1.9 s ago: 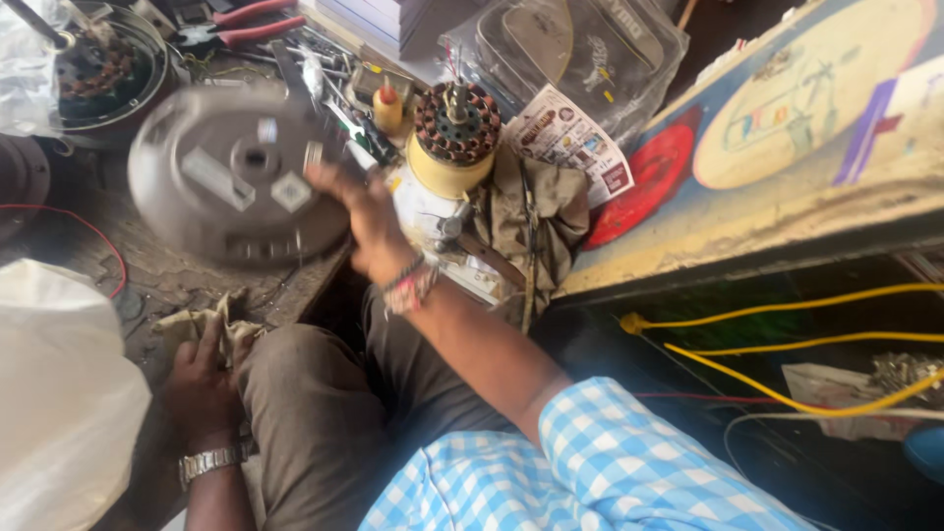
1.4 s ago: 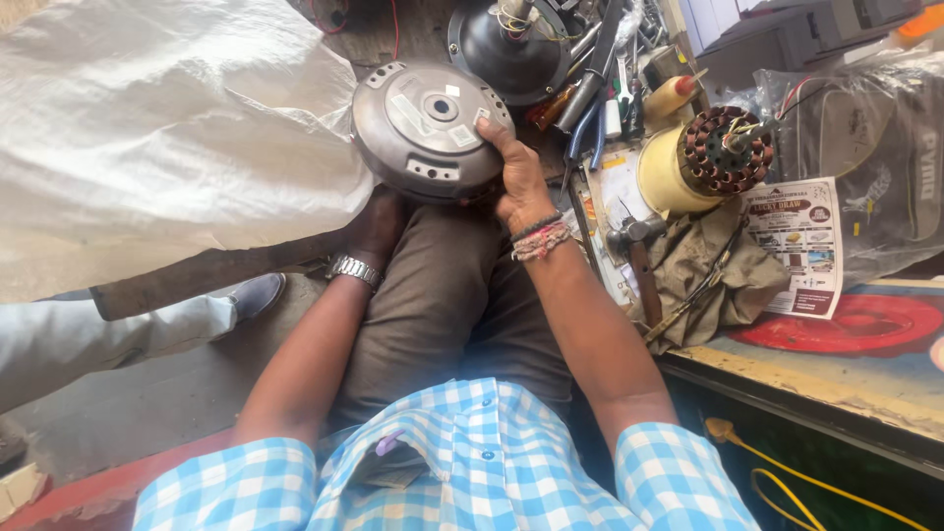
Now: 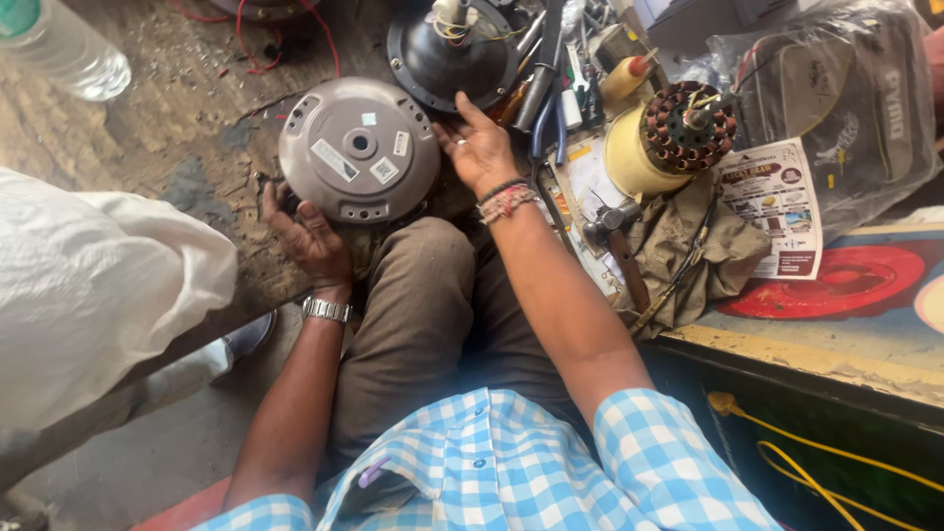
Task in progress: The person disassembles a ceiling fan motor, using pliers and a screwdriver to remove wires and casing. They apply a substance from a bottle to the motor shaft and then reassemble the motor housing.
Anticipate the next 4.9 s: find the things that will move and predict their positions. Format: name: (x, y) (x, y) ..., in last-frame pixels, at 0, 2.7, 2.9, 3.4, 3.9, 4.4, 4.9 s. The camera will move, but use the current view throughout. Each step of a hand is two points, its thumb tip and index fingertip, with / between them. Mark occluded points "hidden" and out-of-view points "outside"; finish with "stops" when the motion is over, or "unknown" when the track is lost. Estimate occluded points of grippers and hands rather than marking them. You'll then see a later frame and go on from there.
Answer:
black fan motor with white capacitor: (451, 53) (567, 32) stops
red-handled pliers: hidden hidden (526, 109) (452, 155) (452, 155) (445, 131) (444, 120)
steel tube: (533, 97) (533, 97) (533, 97) (514, 136) (537, 123) (448, 52) (448, 52)
left hand: (305, 203)/(268, 182) (349, 213)/(275, 181) (349, 210)/(276, 178) (350, 209)/(277, 177) (350, 210)/(283, 177) (353, 212)/(282, 179) (360, 210)/(279, 175)

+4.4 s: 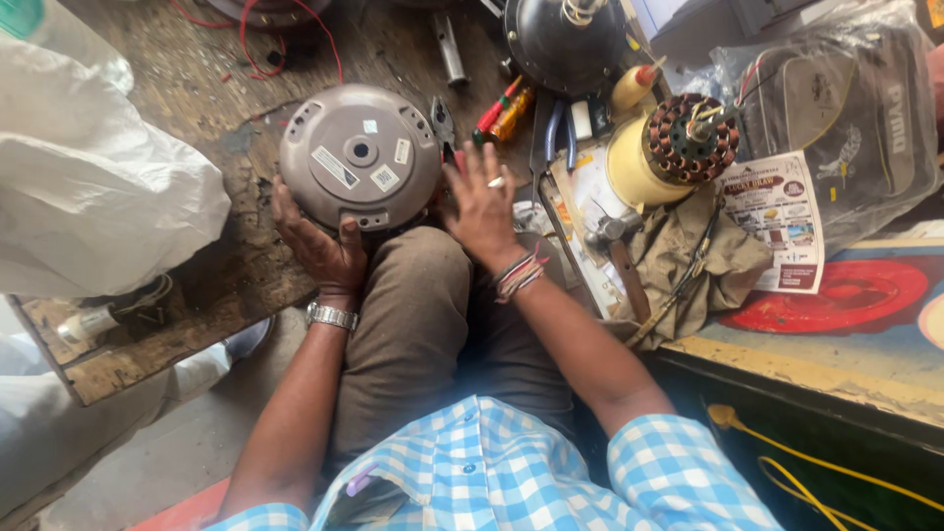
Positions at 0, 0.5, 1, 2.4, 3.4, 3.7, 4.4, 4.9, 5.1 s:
grey motor cover with stickers: (360, 156) (359, 156) (359, 150) (387, 149) (381, 146) (382, 147) (388, 115) (384, 116) (361, 129)
red-handled pliers: (447, 140) (447, 130) (457, 126) (470, 141) stops
left hand: (353, 220)/(283, 186) (360, 218)/(280, 182) (388, 215)/(277, 169) (334, 105)/(315, 98) (292, 152)/(276, 148) (377, 222)/(318, 135) (390, 197)/(381, 75) (390, 186)/(356, 101) (362, 207)/(361, 129)
right hand: (449, 193)/(451, 156) (457, 155)/(463, 129) (439, 165)/(449, 128) (433, 150)/(474, 119) (472, 132)/(472, 119) (464, 131)/(476, 119) (439, 147)/(425, 119) (438, 151)/(436, 117) (454, 145)/(454, 116)

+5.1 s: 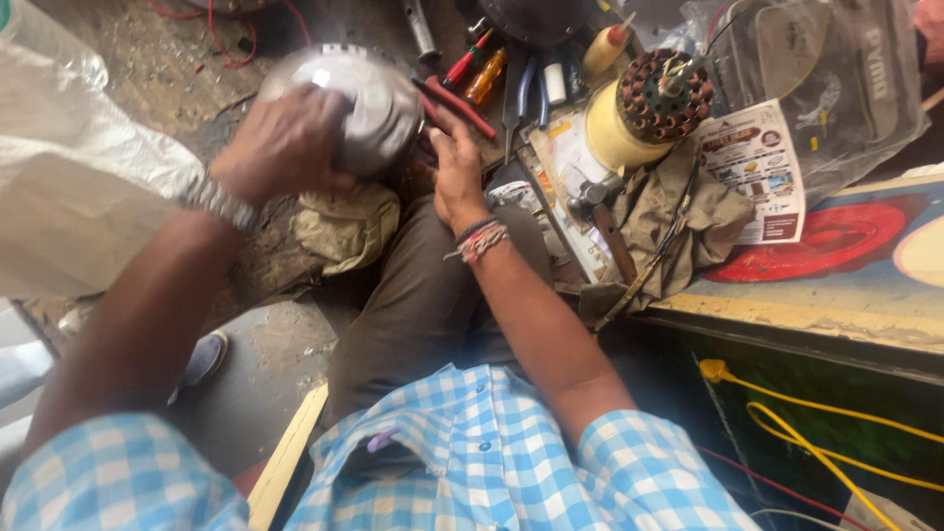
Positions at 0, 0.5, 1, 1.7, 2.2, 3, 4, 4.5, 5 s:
grey motor cover with stickers: (339, 109) (331, 120) (331, 120) (331, 120) (331, 120) (320, 88) (329, 106) (340, 71) (341, 70)
red and green handled screwdriver: (466, 60) (433, 84) (481, 43) (418, 77) (532, 205) (488, 223) (497, 232) (481, 237) (489, 226)
left hand: (346, 186)/(338, 107) (396, 197)/(362, 109) (381, 205)/(351, 116) (381, 206)/(354, 115) (359, 131)/(310, 89) (359, 136)/(304, 40) (356, 208)/(354, 85) (366, 146)/(346, 62) unknown
right hand: (432, 119)/(431, 91) (427, 56)/(445, 58) (436, 63)/(455, 47) (414, 64)/(430, 54) (522, 242)/(514, 206) (495, 238)/(498, 216) (501, 257)/(507, 234) (489, 258)/(490, 236) (494, 247)/(497, 226)

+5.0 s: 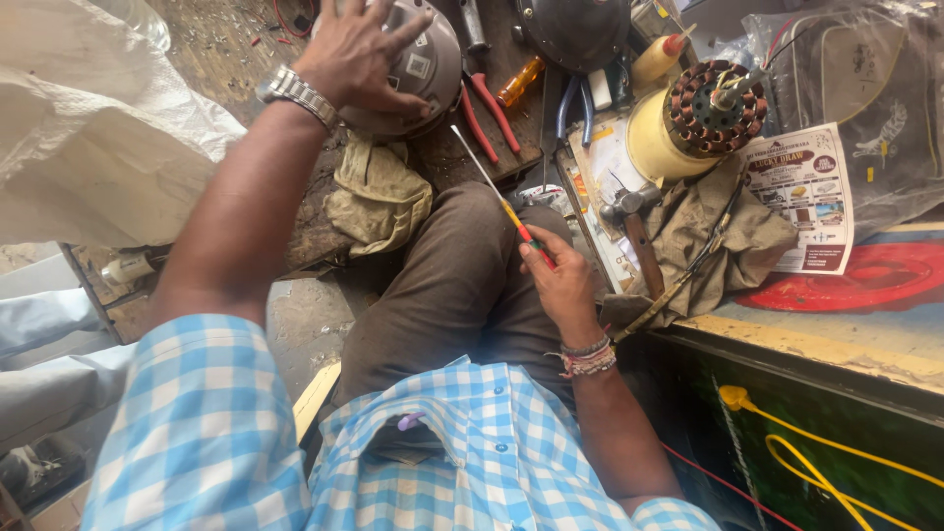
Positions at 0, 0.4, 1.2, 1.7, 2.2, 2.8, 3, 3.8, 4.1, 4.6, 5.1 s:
red and green handled screwdriver: (519, 226) (530, 223) (518, 188) (492, 122) (491, 97) (500, 99) (517, 135) (491, 58) stops
small beige rag: (378, 198) (378, 198) (378, 198) (378, 198) (378, 198) (378, 198) (378, 198) (398, 151) (383, 148) (358, 179) (328, 186)
right hand: (522, 247)/(527, 226) (532, 249)/(539, 228) (531, 207)/(533, 192) (512, 118)/(525, 105) (516, 83)/(526, 76) (511, 97)/(526, 84) (529, 147)/(544, 136) (510, 139)/(522, 118) (531, 186)/(549, 166) (510, 120)/(530, 106) (440, 63)/(484, 35)

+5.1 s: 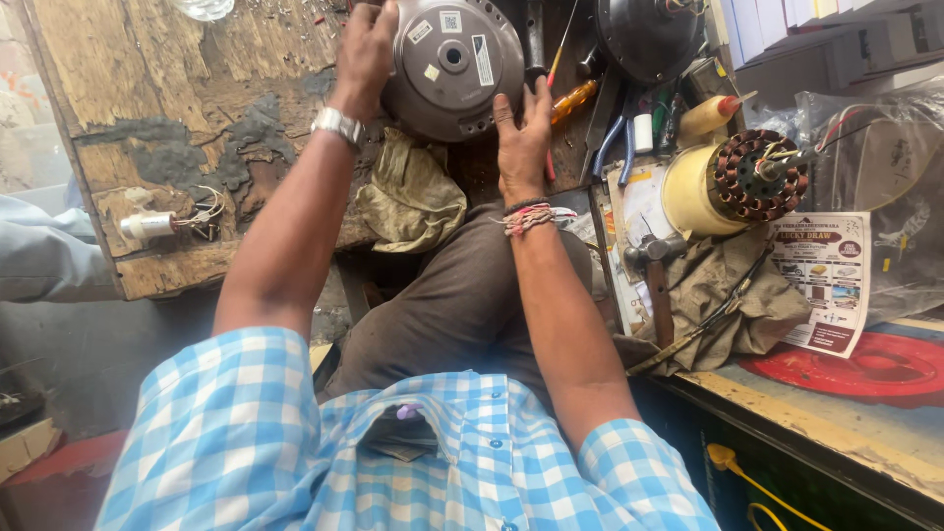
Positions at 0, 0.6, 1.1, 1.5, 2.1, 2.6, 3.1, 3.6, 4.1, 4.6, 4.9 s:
grey motor cover with stickers: (451, 63) (455, 172) (451, 176) (390, 155) (377, 144) (206, 94) (199, 113) stops
motor housing half with yellow ring: hidden (483, 177) (477, 181) (504, 178) (497, 184) (462, 135) (447, 127) (447, 121) (445, 122) (437, 123) (429, 130)
left hand: outside/(399, 8) (472, 172)/(467, 99) (461, 155)/(474, 96) (320, 110)/(332, 78) (308, 97)/(316, 78) (94, 99)/(110, 82) (229, 115)/(182, 91) (481, 189)/(471, 168) (482, 197)/(469, 167) (462, 194)/(445, 171) (442, 206)/(442, 170)
right hand: (499, 81)/(545, 60) (497, 133)/(491, 77) (448, 196)/(483, 87) (515, 197)/(557, 110) (531, 201)/(571, 142) (510, 165)/(534, 120) (498, 169)/(522, 129) (502, 147)/(519, 122) (505, 131)/(511, 116) (517, 124)/(499, 122) (502, 135)/(497, 130)

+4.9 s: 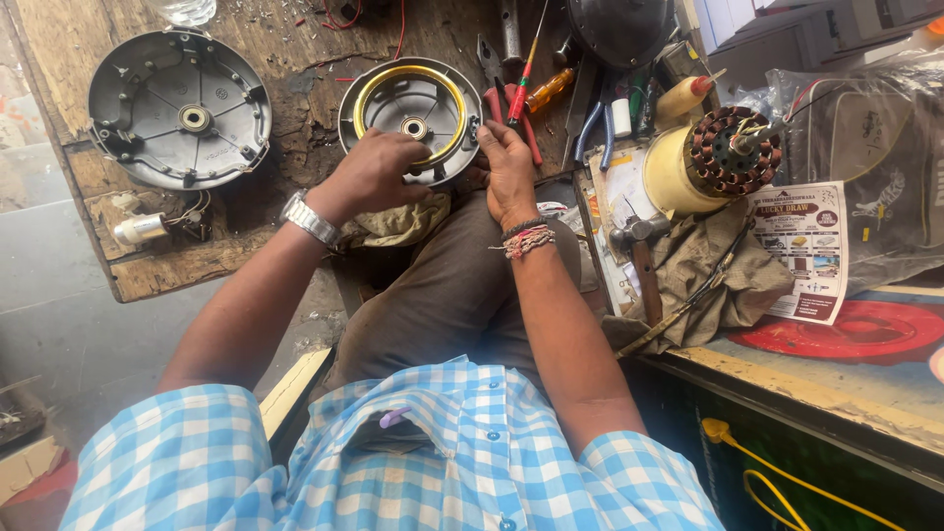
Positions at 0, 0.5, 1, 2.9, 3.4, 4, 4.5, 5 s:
motor housing half with yellow ring: (411, 122) (413, 129) (400, 118) (408, 160) (408, 160) (414, 146) (429, 102) (453, 105)
dark brown sandpaper piece: hidden hidden hidden hidden hidden outside (506, 141) (485, 141)
left hand: (428, 196)/(427, 161) (383, 137)/(366, 94) (369, 96)/(344, 74) (355, 150)/(336, 123) (359, 150)/(337, 121) (372, 135)/(350, 99) (426, 79)/(421, 12) (473, 82)/(486, 27)
right hand: (483, 125)/(479, 121) (467, 133)/(485, 112) (449, 142)/(489, 111) unknown

